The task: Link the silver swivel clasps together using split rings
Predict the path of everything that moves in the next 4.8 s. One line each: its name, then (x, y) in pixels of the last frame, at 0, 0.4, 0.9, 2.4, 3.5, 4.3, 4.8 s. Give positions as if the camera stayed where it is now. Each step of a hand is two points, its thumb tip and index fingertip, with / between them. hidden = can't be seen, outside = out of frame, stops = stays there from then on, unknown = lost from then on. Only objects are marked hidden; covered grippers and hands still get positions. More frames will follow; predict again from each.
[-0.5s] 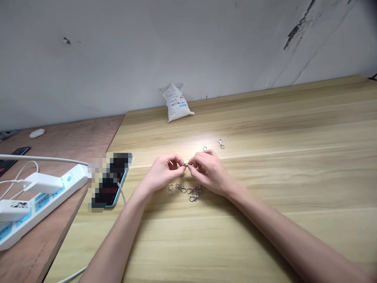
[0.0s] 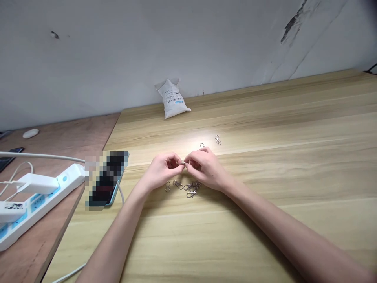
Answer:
left hand: (185, 167)/(183, 167) (184, 166)/(182, 166) (184, 164)/(181, 166) (183, 158)/(183, 159) (183, 159)/(184, 161) (185, 161)/(184, 162) (185, 162)/(185, 156)

